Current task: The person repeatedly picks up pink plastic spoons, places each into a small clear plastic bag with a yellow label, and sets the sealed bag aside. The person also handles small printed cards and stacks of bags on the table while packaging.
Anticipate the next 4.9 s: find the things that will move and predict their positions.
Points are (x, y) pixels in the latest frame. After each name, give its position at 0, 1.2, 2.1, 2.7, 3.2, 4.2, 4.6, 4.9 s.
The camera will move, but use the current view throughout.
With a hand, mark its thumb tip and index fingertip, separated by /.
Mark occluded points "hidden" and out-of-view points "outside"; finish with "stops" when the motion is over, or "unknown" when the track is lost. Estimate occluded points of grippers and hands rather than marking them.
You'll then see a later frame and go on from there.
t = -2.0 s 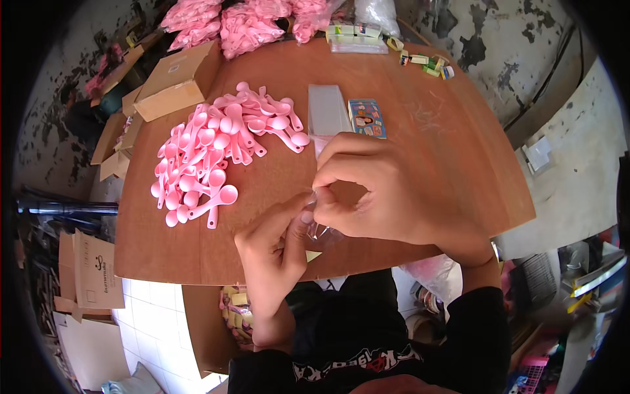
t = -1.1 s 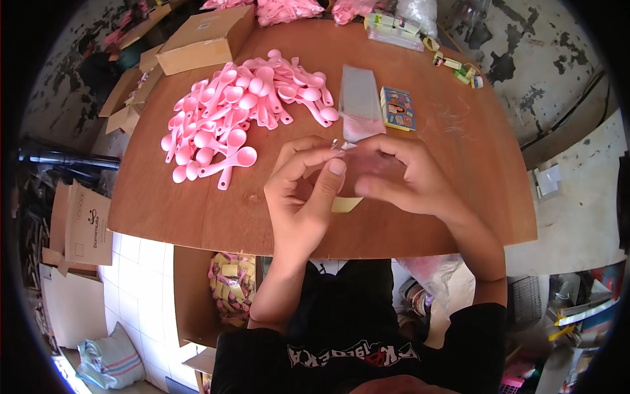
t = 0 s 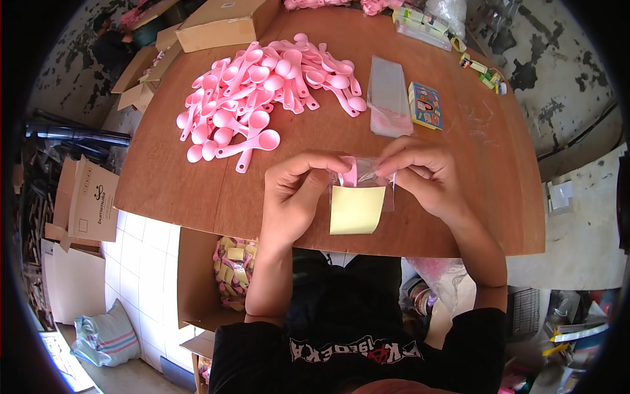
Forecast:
clear plastic bag: (360, 98) (347, 147) (347, 157) (340, 166) (365, 182) (391, 153) (358, 164) (254, 181)
printed card with yellow back: hidden (448, 102) (448, 102) (430, 103) (407, 118) (354, 174) (333, 195) (258, 207)
left hand: (326, 169)/(344, 165) (338, 299)/(350, 278) (365, 163)/(377, 147) (332, 154)/(325, 122) (366, 166)/(351, 119) (381, 164)/(390, 148) (359, 199)/(353, 165) (283, 189)/(264, 165)
right hand: (392, 174)/(379, 171) (391, 106)/(389, 105) (393, 164)/(392, 162) (436, 118)/(434, 108) (452, 109)/(444, 102) (381, 185)/(373, 172) (378, 168)/(371, 155) (274, 143)/(267, 135)

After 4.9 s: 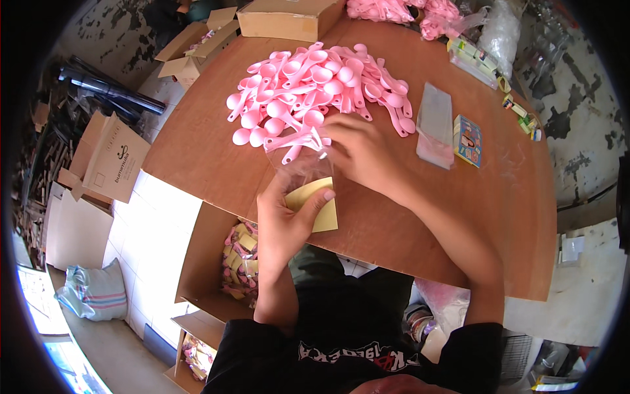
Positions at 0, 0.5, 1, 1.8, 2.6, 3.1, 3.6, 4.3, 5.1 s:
clear plastic bag: (305, 177) (328, 169) (373, 187) (390, 212) (403, 214) (412, 215) (452, 215) (409, 189) (398, 216)
printed card with yellow back: (315, 204) (323, 204) (373, 215) (391, 243) (412, 244) (426, 244) (464, 234) (413, 215) (409, 222)
pink plastic spoon: (297, 140) (388, 108) (398, 125) (389, 202) (398, 213) (404, 220) (449, 212) (416, 191) (408, 193)
left hand: (332, 192)/(319, 165) (346, 193)/(334, 160) (387, 210)/(380, 170) (388, 180)/(393, 184) (386, 226)/(392, 219) (396, 200)/(413, 168) (436, 227)/(441, 159) (414, 206)/(409, 165) (382, 187)/(389, 179)
right hand: (329, 146)/(324, 136) (385, 118)/(393, 82) (403, 137)/(421, 71) (403, 178)/(404, 167) (433, 205)/(444, 206) (523, 162)/(525, 153) (463, 216)/(466, 197) (431, 187)/(424, 180) (424, 200)/(418, 195)

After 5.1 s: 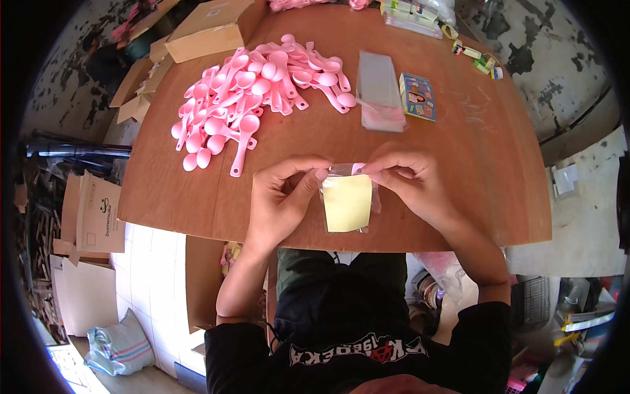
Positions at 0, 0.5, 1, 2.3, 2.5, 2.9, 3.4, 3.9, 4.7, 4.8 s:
clear plastic bag: hidden hidden hidden (378, 92) (378, 87) (378, 81) (355, 143) (340, 164) (345, 194) (347, 198)
printed card with yellow back: (419, 97) (419, 97) (419, 97) hidden hidden hidden (421, 96) (420, 97) (370, 148) (363, 167)
left hand: (322, 172)/(328, 162) (310, 179)/(325, 173) (319, 200)/(316, 179) (349, 245)/(364, 230) (360, 148)/(367, 139) (371, 139)/(377, 118) (352, 155)/(354, 141) (342, 147)/(346, 148) (362, 165)/(362, 166) (365, 171)/(364, 170)
right hand: (373, 172)/(364, 169) (374, 176)/(361, 173) (360, 202)/(353, 177) (379, 98)/(378, 94) (382, 92)/(381, 91) (391, 76)/(390, 77) (419, 119)/(414, 106) (435, 114)/(435, 104) (395, 124)/(393, 115) (384, 142)/(380, 132)

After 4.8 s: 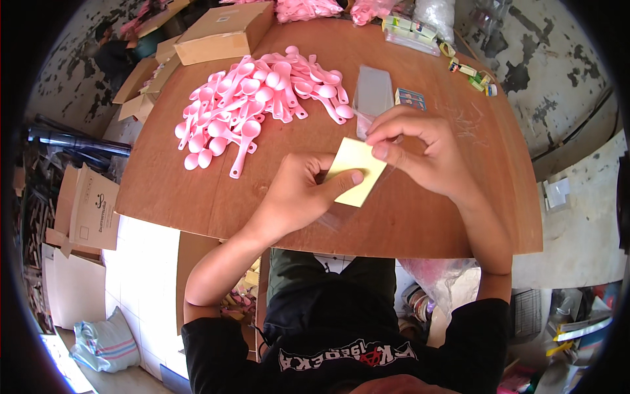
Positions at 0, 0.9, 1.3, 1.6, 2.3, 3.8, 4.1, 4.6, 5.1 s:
clear plastic bag: (340, 202) (367, 167) (307, 184) (251, 198) (276, 203) (271, 191) (285, 190) (315, 191) (405, 159)
printed card with yellow back: (356, 171) (307, 165) (283, 162) (222, 188) (244, 188) (240, 183) (257, 181) (284, 177) (378, 163)
pink plastic spoon: hidden hidden hidden hidden (315, 91) (357, 206) (345, 203) (340, 200) (389, 157)
left hand: (358, 176)/(357, 177) (367, 182)/(373, 157) (259, 163)/(328, 157) (199, 191)/(236, 161) (239, 183)/(266, 170) (222, 188)/(240, 157) (242, 187)/(257, 154) (305, 181)/(312, 161) (306, 177)/(323, 158)
right hand: (377, 149)/(373, 140) (365, 210)/(354, 194) (343, 188)/(325, 174) (297, 218)/(286, 198) (318, 95)/(314, 84) (377, 211)/(373, 210) (372, 210)/(362, 210) (374, 210)/(353, 186) (430, 139)/(424, 131)

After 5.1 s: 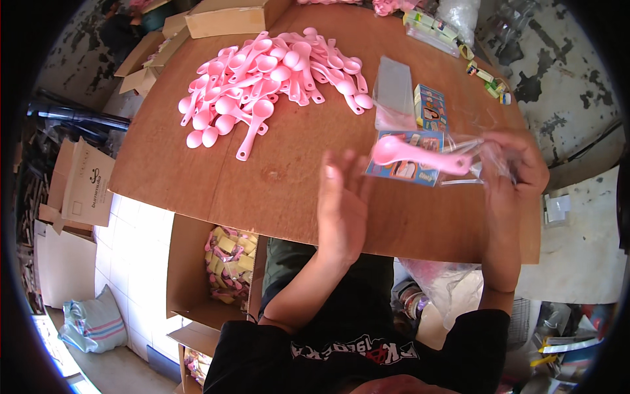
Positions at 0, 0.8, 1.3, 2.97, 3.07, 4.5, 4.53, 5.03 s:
clear plastic bag: (433, 160) (370, 203) (392, 206) (406, 206) (401, 203) (352, 233) (351, 233) (280, 283)
printed card with yellow back: (406, 161) (362, 247) hidden (404, 229) (399, 227) (350, 241) (349, 241) (276, 290)
pink plastic spoon: (417, 156) (374, 206) hidden (413, 201) (408, 195) (362, 200) (362, 199) (281, 267)
left hand: (325, 166)/(340, 147) (357, 175)/(384, 167) (378, 196)/(388, 170) (406, 213)/(402, 171) (404, 206)/(393, 164) (330, 187)/(344, 186) (329, 185)/(343, 185) (264, 281)/(263, 257)
right hand: (461, 143)/(456, 134) (392, 165)/(397, 157) (407, 172)/(407, 167) (441, 194)/(436, 179) (432, 194)/(424, 178) (388, 211)/(379, 204) (388, 212)/(380, 204) (416, 275)/(415, 256)

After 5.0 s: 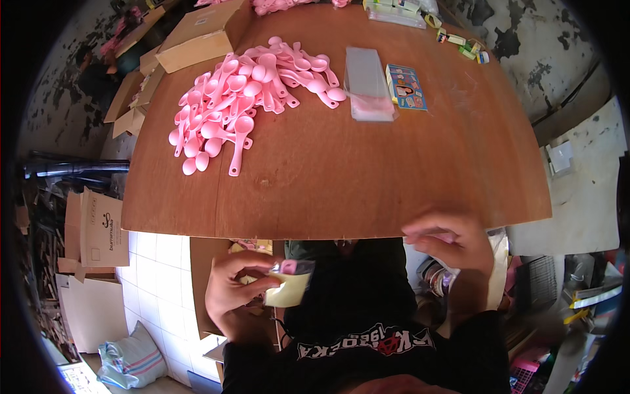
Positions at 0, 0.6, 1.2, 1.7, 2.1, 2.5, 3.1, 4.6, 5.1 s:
clear plastic bag: hidden (367, 83) (364, 82) (365, 81) (369, 88) (368, 130) (319, 143) (359, 121) hidden
printed card with yellow back: (407, 87) (407, 87) (407, 87) (407, 87) (407, 87) (407, 87) (404, 82) (325, 181) hidden
left hand: (275, 283)/(269, 261) (293, 269)/(296, 260) (340, 287)/(352, 276) (356, 151)/(356, 121) (361, 115)/(355, 76) (348, 141)/(357, 125) (306, 109)/(307, 96) (346, 139)/(353, 119) (367, 147)/(375, 126)
right hand: (415, 250)/(409, 231) (379, 95)/(380, 89) (367, 83)/(368, 82) (370, 80)/(370, 78) (387, 91)/(388, 88) (393, 127)/(388, 120) (420, 91)/(421, 90) (363, 151)/(359, 137) (373, 164)/(357, 153)

